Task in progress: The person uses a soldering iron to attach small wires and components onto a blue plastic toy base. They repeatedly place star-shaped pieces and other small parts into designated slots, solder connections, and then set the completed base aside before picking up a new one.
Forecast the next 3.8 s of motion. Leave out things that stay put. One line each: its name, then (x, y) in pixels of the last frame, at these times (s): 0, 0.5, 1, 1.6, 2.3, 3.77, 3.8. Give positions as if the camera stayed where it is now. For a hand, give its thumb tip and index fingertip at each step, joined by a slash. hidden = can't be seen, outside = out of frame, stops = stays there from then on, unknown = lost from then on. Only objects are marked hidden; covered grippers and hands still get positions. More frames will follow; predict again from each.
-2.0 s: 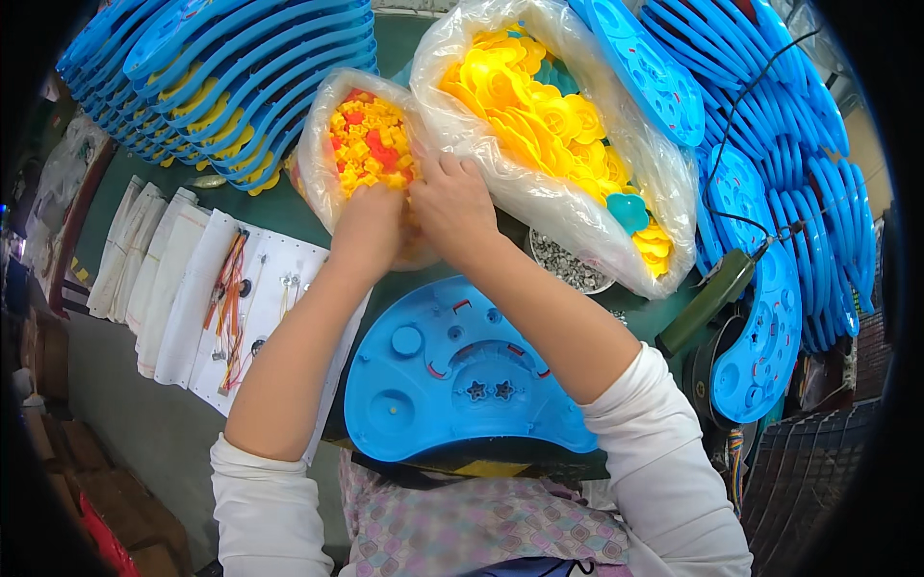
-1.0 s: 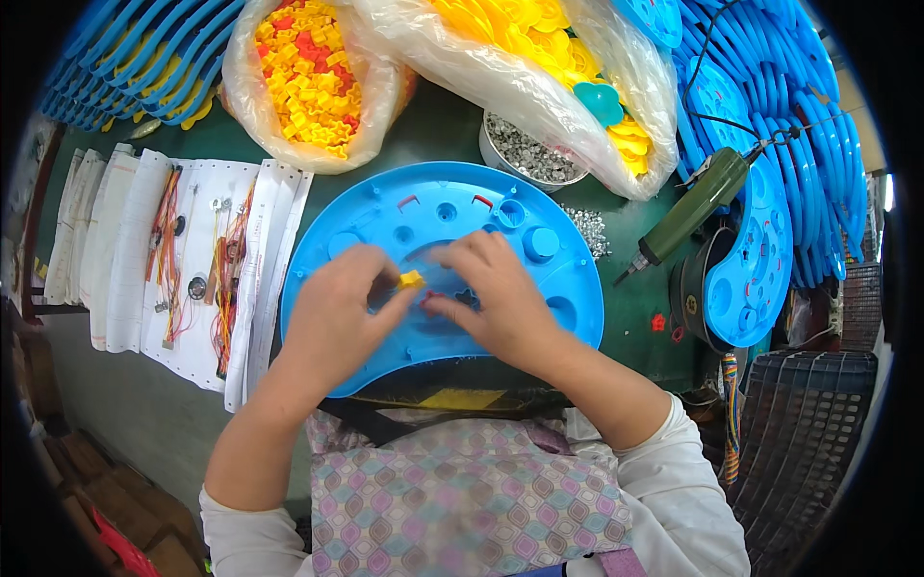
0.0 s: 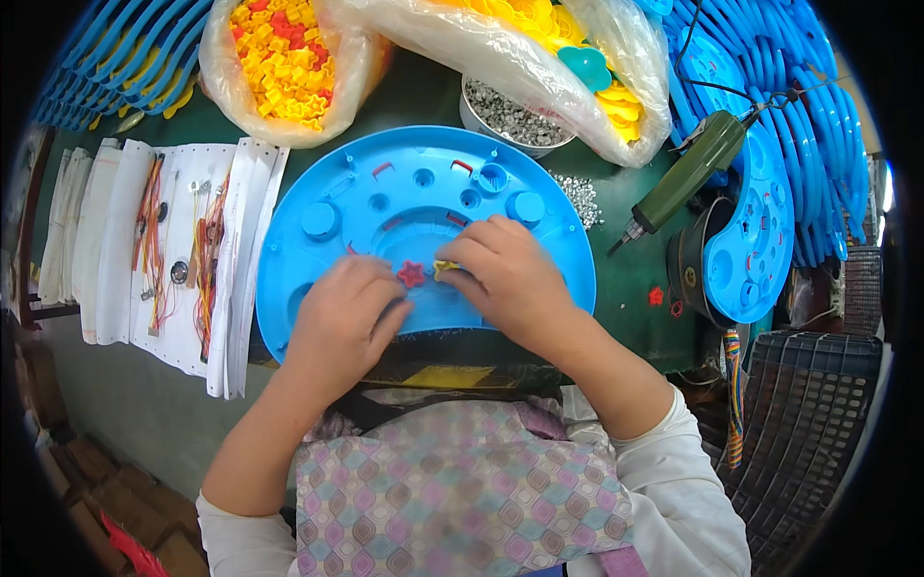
left hand: (407, 312)/(399, 295) (386, 317)/(382, 301) (394, 336)/(395, 327) (407, 344)/(411, 336) (405, 290)/(402, 281) (401, 298)/(413, 274) (398, 290)/(409, 267)
right hand: (446, 283)/(445, 266) (453, 338)/(455, 330) (430, 335)/(430, 315) (447, 342)/(442, 329) (456, 269)/(452, 259) (446, 260)/(447, 247) (446, 260)/(445, 245)

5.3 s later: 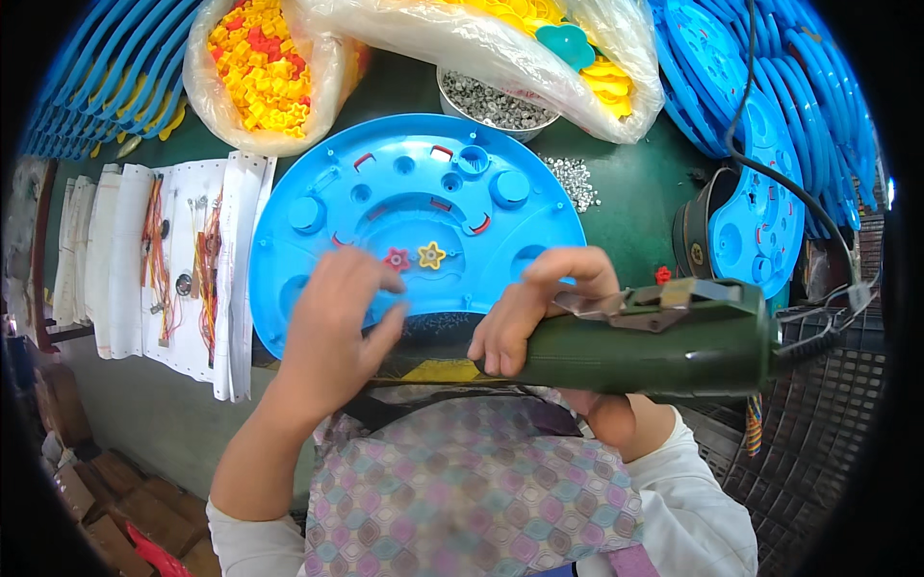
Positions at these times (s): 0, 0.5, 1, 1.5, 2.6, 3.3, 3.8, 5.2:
green electric screwdriver: (628, 343) (537, 355) (578, 368) (582, 367) (580, 382) (559, 290) (558, 289) (584, 318)
orange circuit board with wire harness: hidden hidden hidden hidden (145, 328) (172, 329) (177, 320) (158, 300)
left hand: (397, 306)/(392, 289) (382, 339)/(383, 328) (405, 346)/(405, 332) (403, 340)/(402, 331) (275, 313)/(244, 276) (182, 305)/(180, 314) (182, 301)/(181, 294) (165, 310)/(156, 308)
right hand: (631, 442)/(518, 251) (534, 451)/(459, 290) (619, 476)/(520, 287) (604, 473)/(512, 279) (640, 502)/(538, 256) (652, 383)/(521, 179) (645, 371)/(517, 181) (674, 403)/(543, 205)

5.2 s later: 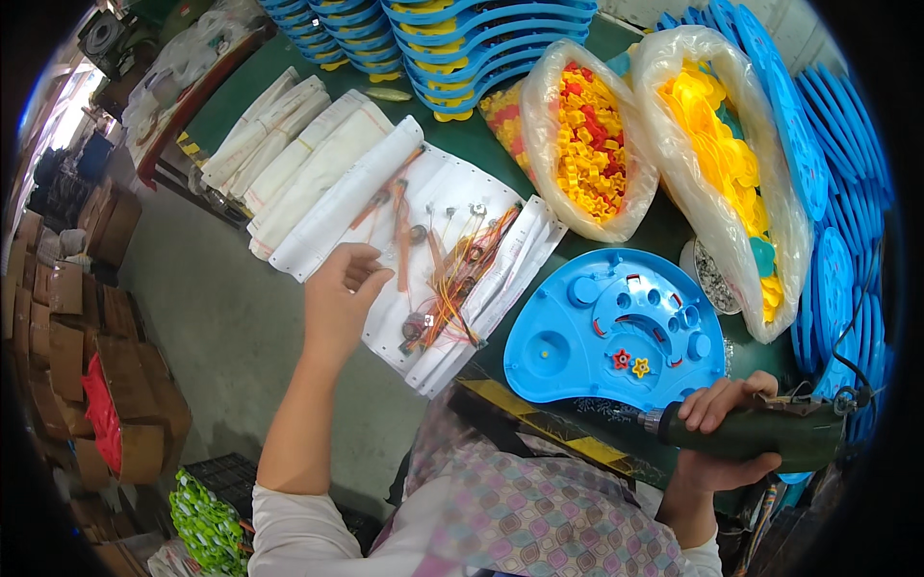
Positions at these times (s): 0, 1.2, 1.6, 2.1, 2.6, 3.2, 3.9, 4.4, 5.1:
green electric screwdriver: (748, 431) (768, 436) (777, 431) (779, 430) (779, 424) (779, 423) (759, 404) (748, 382) (717, 437)
orange circuit board with wire harness: (403, 263) (474, 278) (557, 401) (645, 349) (618, 329) (623, 329) (626, 362) stops
left hand: (383, 269)/(372, 259) (460, 285)/(459, 265) (528, 387)/(546, 382) (620, 354)/(624, 340) (589, 336)/(593, 319) (594, 340)/(602, 328) (608, 369)/(618, 359) (605, 368)/(611, 362) (609, 365)/(615, 353)
right hand: (775, 469)/(749, 374) (795, 480)/(772, 385) (805, 469)/(782, 380) (795, 493)/(791, 379) (801, 479)/(791, 369) (798, 489)/(792, 372) (737, 464)/(736, 347) (729, 431)/(699, 325) (718, 481)/(682, 389)

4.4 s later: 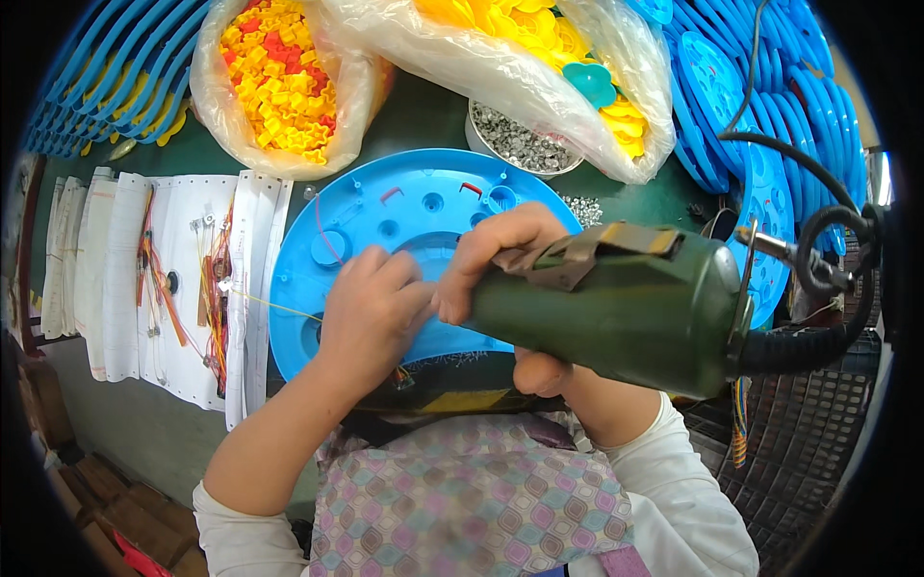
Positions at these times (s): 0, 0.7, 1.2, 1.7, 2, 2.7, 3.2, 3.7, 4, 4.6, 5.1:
green electric screwdriver: (595, 306) (592, 375) (676, 366) (684, 340) (685, 331) (650, 304) (575, 313) (575, 277) (628, 284) (618, 266) (680, 261)
orange circuit board with wire harness: (443, 295) (449, 295) (457, 296) (457, 296) (458, 297) (464, 295) (416, 298) (422, 301) (439, 301) (440, 299) (450, 300)
left hand: (426, 308)/(427, 300) (429, 303)/(423, 290) (466, 363)/(475, 339) (464, 338)/(470, 320) (457, 308)/(454, 292) (457, 308)/(453, 299) (408, 310)/(398, 302) (379, 317)/(389, 286) (361, 338)/(370, 323) (381, 269)/(371, 250) (466, 223)/(461, 201)
right hand: (566, 426)/(472, 233) (611, 449)/(513, 316) (741, 452)/(666, 291) (751, 427)/(665, 249) (733, 426)/(625, 232) (672, 417)/(550, 228) (582, 420)/(458, 228) (635, 396)/(461, 191) (763, 339)/(555, 184) (636, 306)/(548, 189) (722, 297)/(621, 180)

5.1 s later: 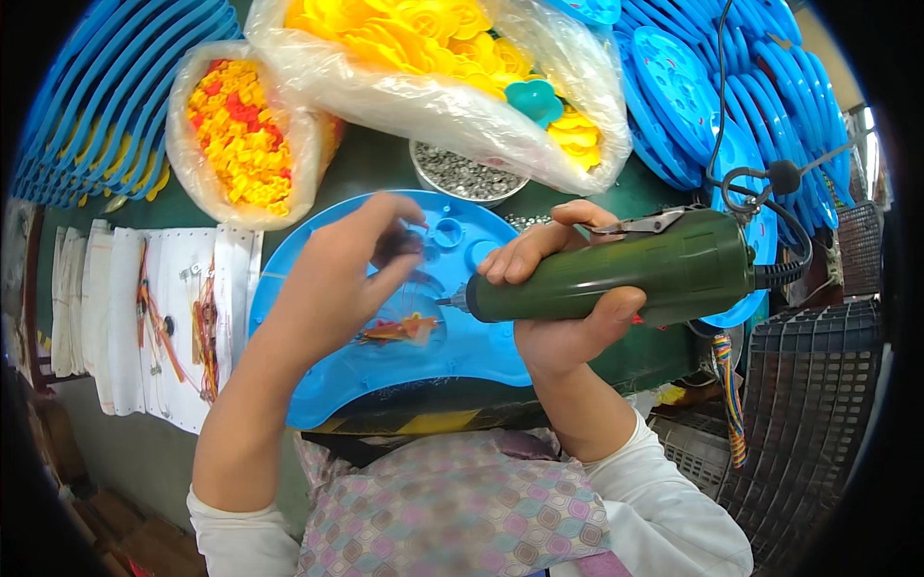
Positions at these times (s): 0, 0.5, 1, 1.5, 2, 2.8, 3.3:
green electric screwdriver: (614, 274) (663, 271) (682, 259) (642, 205) (698, 289) (677, 343) (659, 343)
orange circuit board with wire harness: (400, 330) (402, 327) (404, 327) (428, 325) (390, 331) stops
left hand: (412, 258)/(405, 238) (433, 246)/(445, 229) (426, 250)/(446, 231) (438, 262)/(461, 237) (509, 311)/(509, 291) (484, 343)/(488, 330) (482, 348)/(480, 336)
right hand: (659, 307)/(551, 199) (714, 295)/(625, 210) (733, 291)/(670, 195) (625, 208)/(602, 159) (754, 334)/(698, 219) (694, 406)/(626, 278) (664, 393)/(606, 281)

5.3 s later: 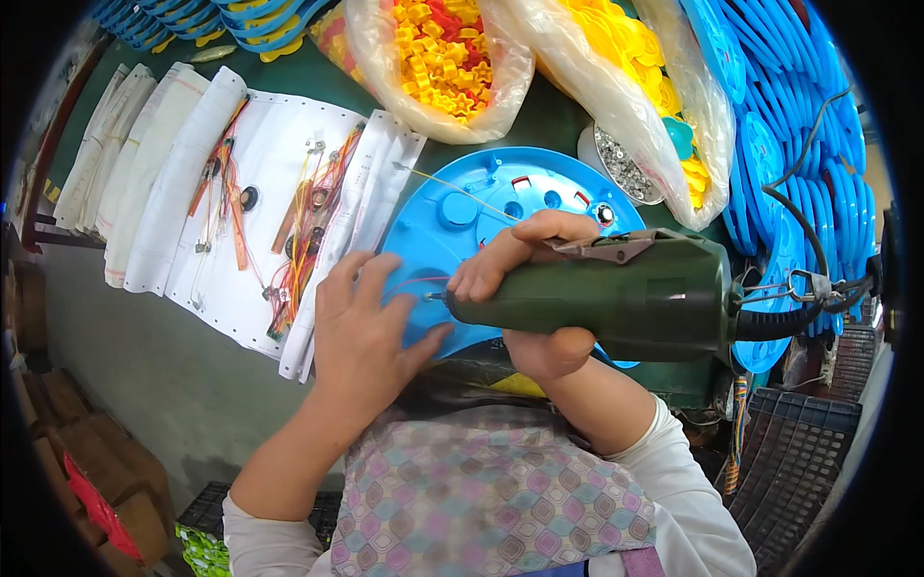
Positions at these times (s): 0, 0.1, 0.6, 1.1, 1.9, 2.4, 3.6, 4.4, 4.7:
green electric screwdriver: (595, 293) (592, 292) (588, 294) (573, 310) (771, 270) (748, 219) (761, 239) (750, 242) (750, 237)
left hand: (430, 331)/(408, 304) (431, 333)/(411, 304) (430, 334)/(414, 301) (432, 330)/(418, 300) (577, 224)/(585, 200) (615, 199)/(622, 189) (584, 231)/(589, 213) (574, 233)/(578, 208) (576, 234)/(581, 212)
right hand: (593, 356)/(517, 210) (575, 357)/(513, 215) (564, 375)/(510, 227) (528, 390)/(474, 246) (782, 272)/(769, 214) (741, 196)/(733, 177) (777, 258)/(745, 193) (759, 244)/(727, 193) (751, 234)/(727, 193)

